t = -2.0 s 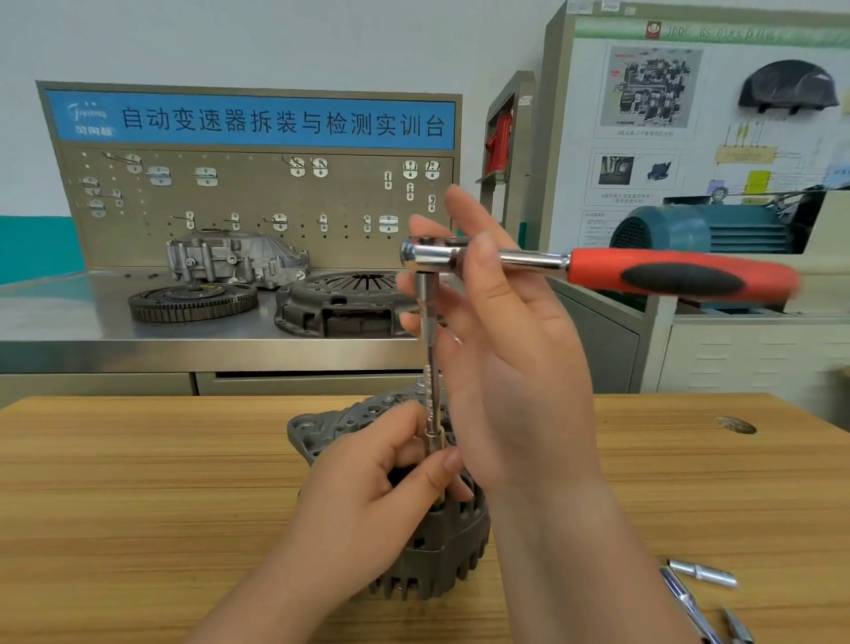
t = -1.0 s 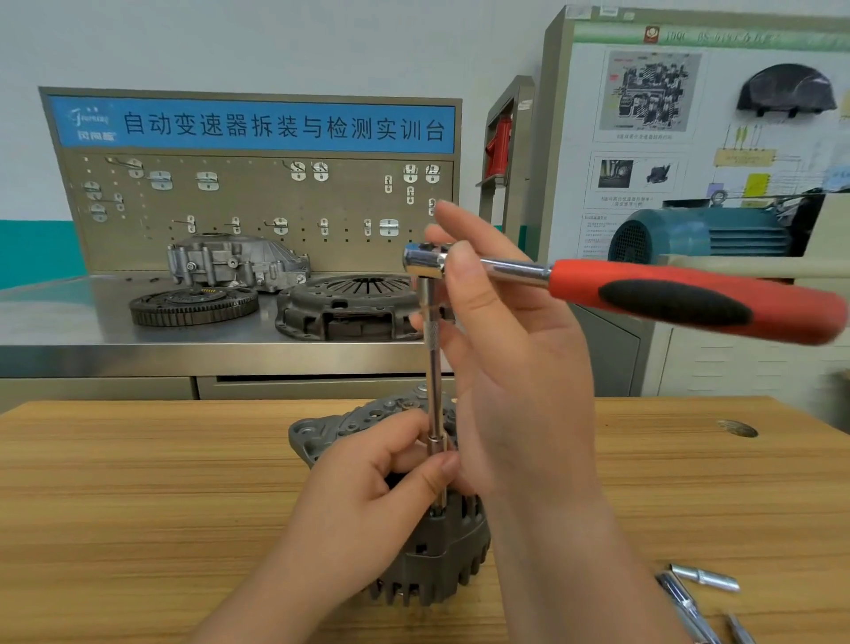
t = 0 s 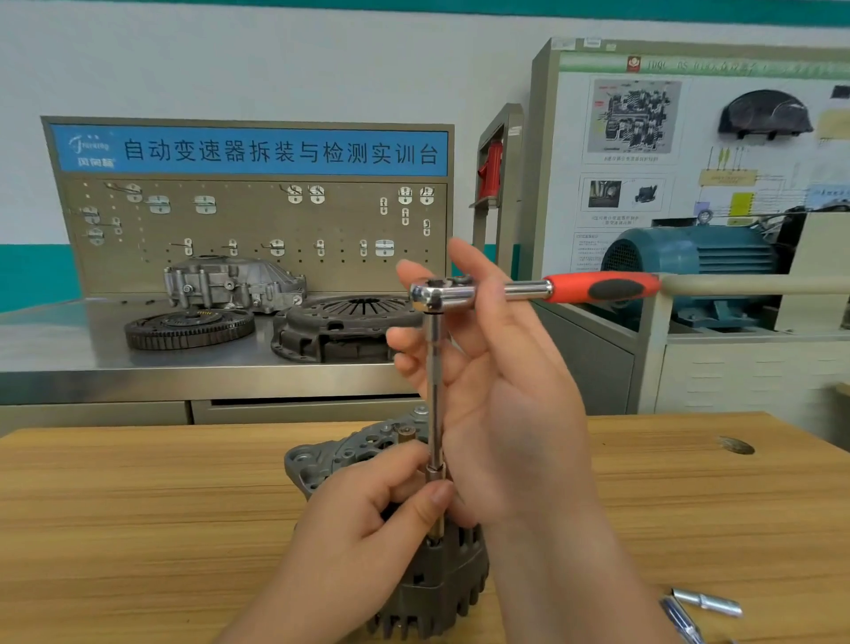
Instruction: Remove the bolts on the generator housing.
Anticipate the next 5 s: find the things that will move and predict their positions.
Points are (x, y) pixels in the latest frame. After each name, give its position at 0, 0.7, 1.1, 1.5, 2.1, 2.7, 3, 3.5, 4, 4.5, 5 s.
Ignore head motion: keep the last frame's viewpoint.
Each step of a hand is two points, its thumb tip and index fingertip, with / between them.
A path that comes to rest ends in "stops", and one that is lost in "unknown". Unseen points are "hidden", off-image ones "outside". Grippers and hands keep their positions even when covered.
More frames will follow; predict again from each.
red-handled ratchet wrench with extension and socket: (539, 289) (530, 299) (534, 288) (534, 289) (531, 288) (509, 281) (534, 309) (519, 307) (533, 296) (519, 299) (532, 290)
left hand: (450, 484)/(460, 460) (448, 488)/(461, 452) (450, 486)/(465, 455) (453, 489)/(468, 449) (455, 475)/(465, 455) (451, 483)/(451, 480) (454, 490)/(464, 472) (452, 491)/(469, 458) (451, 485)/(467, 456) (451, 486)/(467, 449) (453, 482)/(451, 471)
right hand: (476, 274)/(434, 246) (436, 299)/(412, 255) (471, 277)/(431, 250) (484, 275)/(433, 248) (490, 278)/(435, 246) (482, 274)/(422, 258) (443, 295)/(434, 248) (435, 300)/(426, 267) (443, 295)/(427, 267) (434, 298)/(424, 269) (444, 292)/(426, 269)

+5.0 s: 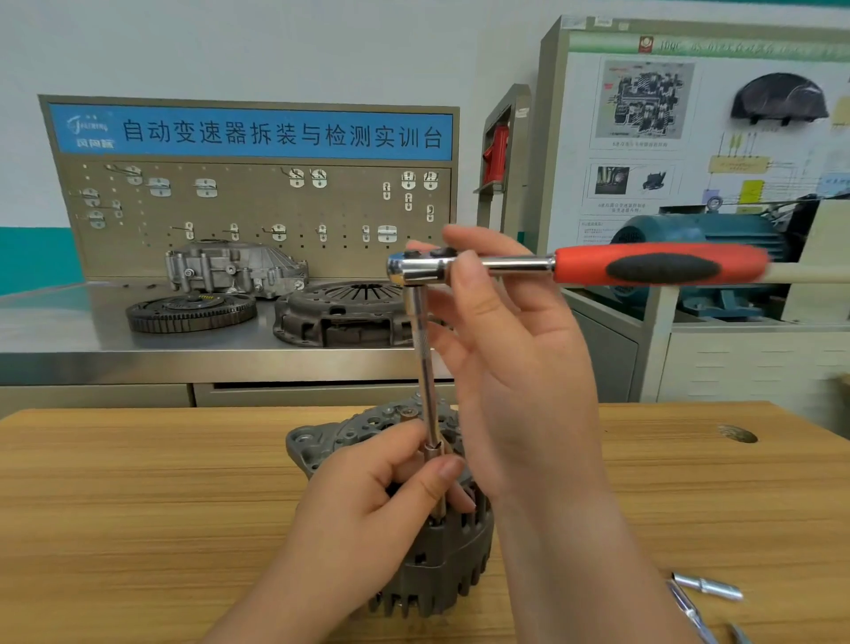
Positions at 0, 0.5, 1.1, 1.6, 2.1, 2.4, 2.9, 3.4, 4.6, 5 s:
red-handled ratchet wrench with extension and socket: (542, 266) (549, 267) (527, 282) (555, 272) (556, 266) (549, 269) (564, 272) (559, 271) (534, 260) (553, 269)
left hand: (457, 461)/(454, 452) (460, 453)/(452, 445) (451, 469)/(477, 441) (457, 458)/(469, 449) (460, 461)/(471, 444) (449, 444)/(471, 449) (454, 457)/(459, 465) (458, 464)/(477, 440) (455, 458)/(471, 445) (454, 455)/(472, 448)
right hand: (450, 266)/(432, 240) (458, 269)/(439, 242) (430, 281)/(412, 243) (460, 268)/(438, 241) (462, 266)/(450, 220) (492, 259)/(459, 219) (482, 252)/(446, 216) (472, 251)/(433, 223) (488, 251)/(438, 227) (487, 248)/(444, 221)

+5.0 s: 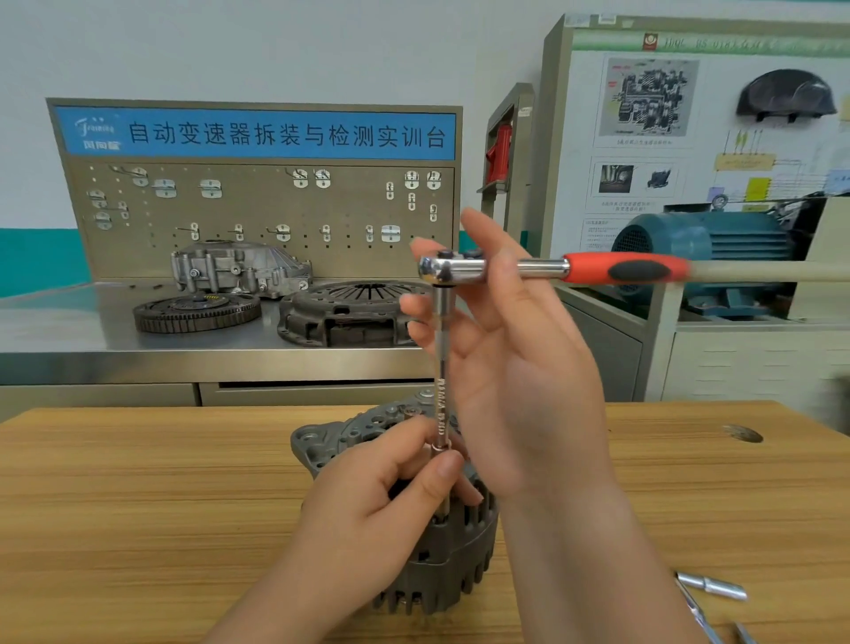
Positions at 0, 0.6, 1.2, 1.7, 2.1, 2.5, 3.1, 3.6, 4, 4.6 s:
red-handled ratchet wrench with extension and socket: (555, 268) (533, 260) (542, 263) (552, 266) (534, 258) (523, 285) (563, 271) (565, 272) (538, 282) (566, 274)
left hand: (456, 453)/(475, 446) (459, 455)/(481, 427) (459, 458)/(484, 443) (461, 464)/(477, 450) (469, 475)/(475, 444) (461, 470)/(474, 431) (460, 456)/(477, 434) (458, 459)/(475, 437) (461, 469)/(473, 438) (458, 462)/(477, 429)
right hand: (489, 248)/(447, 221) (505, 255)/(443, 231) (501, 252)/(447, 229) (485, 250)/(451, 227) (499, 251)/(447, 227) (424, 276)/(413, 228) (483, 256)/(454, 234) (485, 248)/(449, 225) (453, 271)/(429, 230) (476, 264)/(433, 223)

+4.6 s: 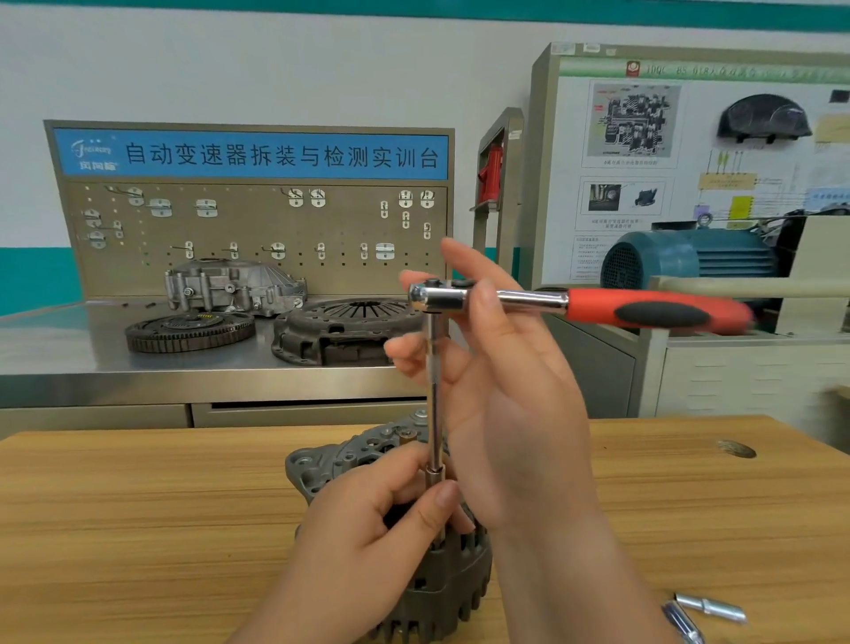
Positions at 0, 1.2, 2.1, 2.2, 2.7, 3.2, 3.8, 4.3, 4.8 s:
red-handled ratchet wrench with extension and socket: (555, 301) (535, 293) (534, 290) (548, 299) (547, 303) (541, 300) (518, 315) (513, 327) (544, 317)
left hand: (453, 488)/(472, 452) (452, 489)/(472, 459) (449, 484)/(457, 456) (450, 492)/(452, 464) (448, 483)/(463, 459) (452, 490)/(456, 467) (447, 499)/(458, 467) (454, 499)/(468, 453) (464, 494)/(464, 480)
right hand: (469, 294)/(426, 254) (490, 279)/(428, 251) (483, 281)/(424, 248) (450, 288)/(420, 242) (447, 285)/(416, 244) (441, 287)/(406, 246) (420, 306)/(396, 256) (416, 307)/(407, 249) (445, 300)/(418, 251)

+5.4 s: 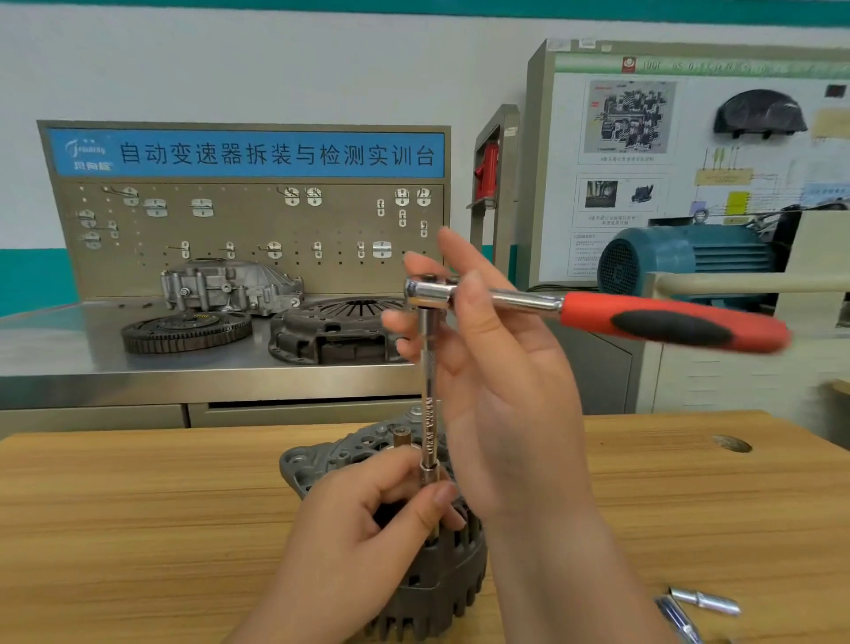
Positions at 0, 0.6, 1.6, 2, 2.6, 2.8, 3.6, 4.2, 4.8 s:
red-handled ratchet wrench with extension and socket: (549, 307) (534, 292) (542, 295) (518, 315) (539, 303) (529, 289) (547, 302) (539, 292) (517, 287)
left hand: (450, 495)/(466, 469) (447, 485)/(466, 459) (441, 484)/(461, 452) (446, 495)/(461, 463) (453, 491)/(465, 455) (446, 492)/(460, 467) (455, 493)/(468, 453) (453, 487)/(472, 463) (446, 485)/(472, 454)
right hand: (457, 282)/(424, 241) (462, 273)/(413, 253) (466, 280)/(423, 239) (422, 306)/(404, 247) (448, 287)/(414, 242) (480, 273)/(420, 251) (458, 287)/(427, 243) (473, 274)/(435, 247) (489, 279)/(424, 256)

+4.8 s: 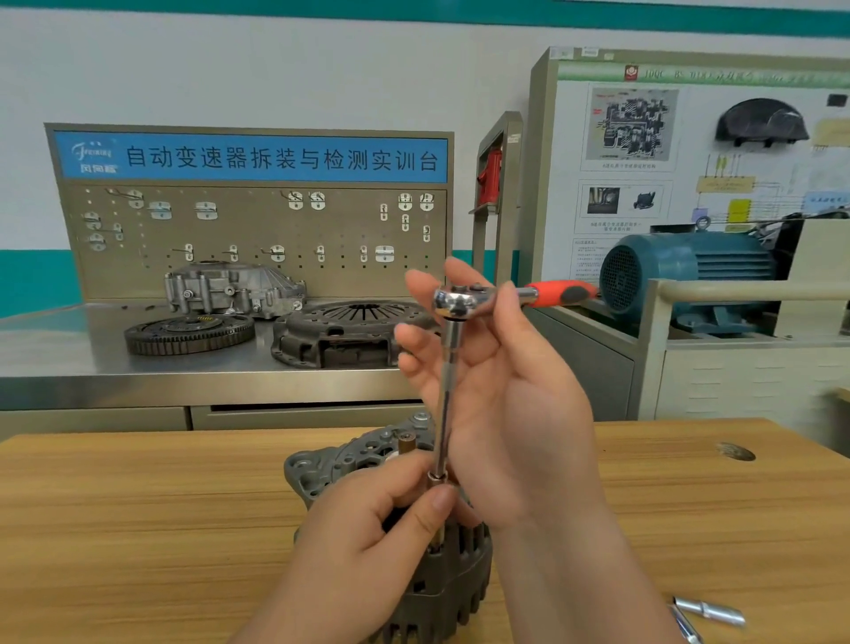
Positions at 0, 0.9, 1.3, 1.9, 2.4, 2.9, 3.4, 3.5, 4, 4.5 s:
red-handled ratchet wrench with extension and socket: (526, 295) (553, 305) (544, 312) (545, 311) (550, 310) (542, 310) (550, 306) (545, 299) (540, 295) (529, 289)
right hand: (498, 287)/(433, 263) (466, 298)/(435, 260) (443, 307)/(428, 269) (451, 302)/(426, 263) (460, 301)/(428, 259) (449, 304)/(421, 252) (462, 295)/(427, 252) (490, 289)/(437, 252) (493, 275)/(424, 264) (507, 284)/(420, 259)

